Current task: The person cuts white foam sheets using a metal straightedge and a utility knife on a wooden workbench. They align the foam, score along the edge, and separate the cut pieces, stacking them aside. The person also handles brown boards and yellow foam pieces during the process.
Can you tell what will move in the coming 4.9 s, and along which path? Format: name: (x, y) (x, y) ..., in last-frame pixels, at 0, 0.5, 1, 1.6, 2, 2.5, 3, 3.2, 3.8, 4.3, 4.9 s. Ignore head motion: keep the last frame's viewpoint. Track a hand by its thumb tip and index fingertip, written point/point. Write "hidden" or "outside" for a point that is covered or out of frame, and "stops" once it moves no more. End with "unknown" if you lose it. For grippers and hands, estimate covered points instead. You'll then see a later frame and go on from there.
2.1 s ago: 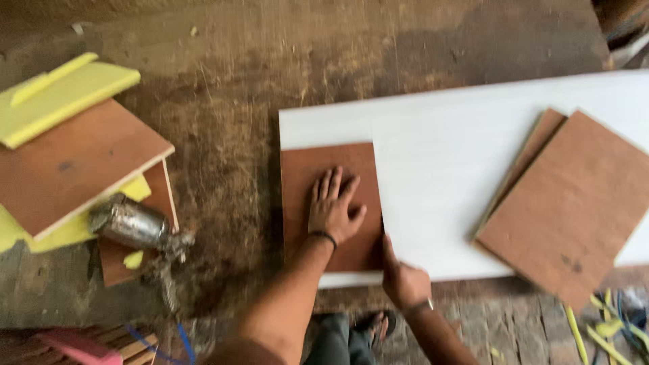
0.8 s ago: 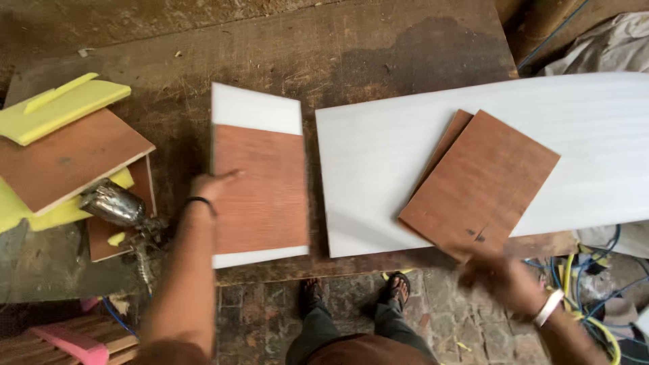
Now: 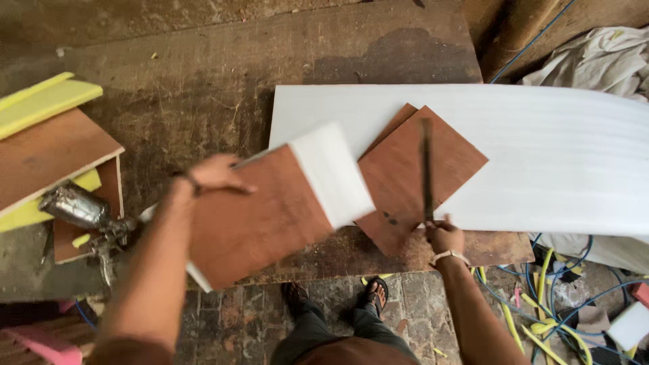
long metal blade: (427, 170) (461, 176) (388, 150) (390, 210) (401, 255) (389, 162) (390, 227) (404, 217) (454, 181) (428, 165) (408, 158)
brown board backed with white foam: (259, 215) (333, 181) (328, 182) (333, 181) (333, 181) (330, 181) (331, 178) (332, 180) (356, 179) (360, 188) (336, 171)
left hand: (255, 191)/(244, 168) (353, 163)/(352, 126) (364, 210)/(371, 162) (364, 211)/(372, 161) (366, 210)/(373, 158) (368, 209)/(372, 159) (367, 208)/(371, 157) (368, 208)/(372, 155) (336, 237)/(371, 217) (376, 243)/(378, 203) (370, 213)/(385, 175)
right hand: (430, 221)/(431, 222) (435, 240)/(439, 232) (389, 197)/(394, 170) (391, 260)/(396, 234) (405, 324)/(412, 301) (393, 205)/(397, 181) (393, 268)/(396, 243) (395, 311)/(400, 288) (426, 243)/(431, 242) (404, 223)/(411, 219) (395, 209)/(406, 188)

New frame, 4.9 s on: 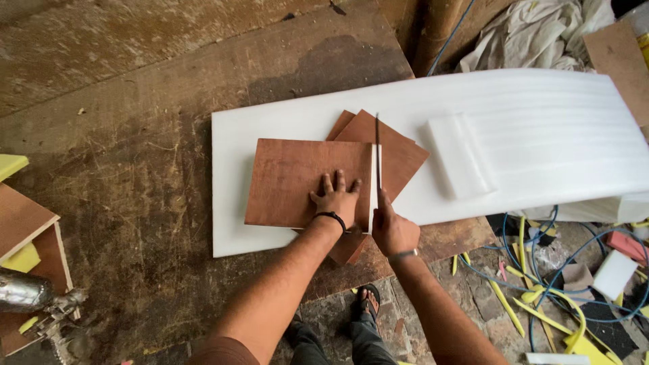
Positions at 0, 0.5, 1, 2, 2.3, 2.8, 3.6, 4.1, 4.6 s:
long metal blade: (378, 157) (377, 139) (376, 218) (372, 137) (373, 208) (379, 217) (449, 169) (373, 167) (450, 228)
brown board backed with white foam: (310, 185) (314, 180) (315, 176) (312, 176) (312, 175) (312, 177) (310, 177) (322, 179) (371, 228)
thin white foam strip: hidden (367, 165) (367, 165) (367, 165) (367, 165) (377, 186) hidden hidden hidden
left hand: (353, 220)/(360, 178) (354, 212)/(364, 177) (364, 220)/(361, 166) (357, 205)/(361, 169) (362, 220)/(360, 167) (360, 221)/(358, 169) (361, 221)/(356, 170) (275, 206)/(250, 200) (312, 239)/(322, 222)
right hand: (376, 211)/(382, 187) (369, 193)/(379, 167) (375, 264)/(381, 237) (370, 189)/(377, 164) (375, 254)/(379, 229) (382, 263)/(388, 235) (427, 223)/(433, 220) (374, 219)/(380, 224) (428, 290)/(431, 289)

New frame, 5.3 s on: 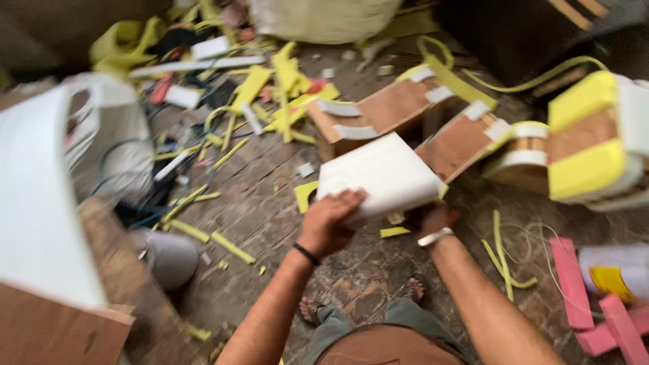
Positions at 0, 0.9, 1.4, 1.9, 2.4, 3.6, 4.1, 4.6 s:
long metal blade: hidden (620, 260) outside (643, 237) (644, 196) (313, 227) (126, 246) (35, 305)
brown board backed with white foam: (377, 177) (526, 239) (616, 248) (603, 238) (605, 202) hidden hidden hidden
brown board with dark marks: (56, 330) (56, 330) (56, 330) (56, 330) (56, 330) (56, 330) (56, 330) (1, 321)
long white foam sheet: (36, 198) (36, 198) (36, 198) (36, 198) (36, 198) (36, 198) (36, 198) outside
left hand: (343, 225)/(356, 194) (490, 227)/(483, 210) (569, 252)/(561, 230) (573, 252)/(554, 232) (562, 234)/(535, 211) outside outside outside
right hand: (417, 193)/(407, 193) (559, 300)/(541, 290) outside/(643, 303) (643, 278)/(638, 275) (642, 230)/(640, 230) (357, 243)/(352, 246) (195, 261)/(186, 269) (68, 303)/(86, 277)

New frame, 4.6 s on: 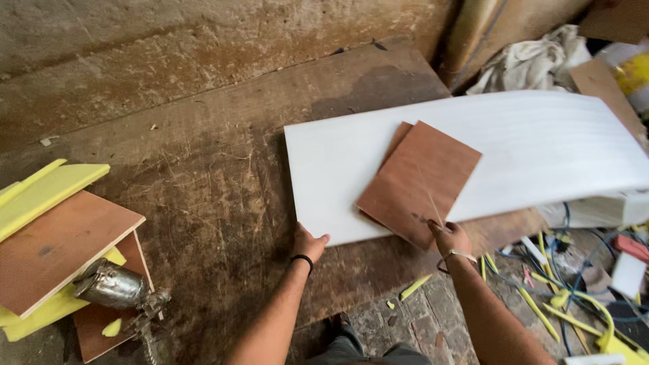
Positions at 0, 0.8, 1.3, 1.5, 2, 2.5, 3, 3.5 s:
long metal blade: (430, 198) (382, 214) (359, 195) (356, 200) (288, 216) (391, 171) (335, 197) (271, 226)
brown board with dark marks: (421, 182) (388, 211) (324, 221) (307, 235) (268, 234) (376, 196) (369, 192) (369, 192)
plain brown board: (396, 144) (343, 173) (282, 204) (263, 226) (227, 232) (263, 238) stops
long white foam sheet: (472, 162) (421, 162) (362, 183) (358, 183) (367, 194) stops
left hand: (328, 234)/(299, 222) (264, 286)/(261, 295) (220, 311)/(193, 306) (220, 311)/(206, 292) (217, 306)/(210, 289) (261, 285)/(216, 274) (254, 288)/(216, 282) (245, 291)/(220, 281)
right hand: (431, 224)/(448, 224) (400, 257)/(414, 243) (362, 260)/(365, 238) (354, 263)/(357, 244) (316, 252)/(323, 241) (420, 201)/(421, 191) (313, 245)/(311, 234) (306, 253)/(305, 233)

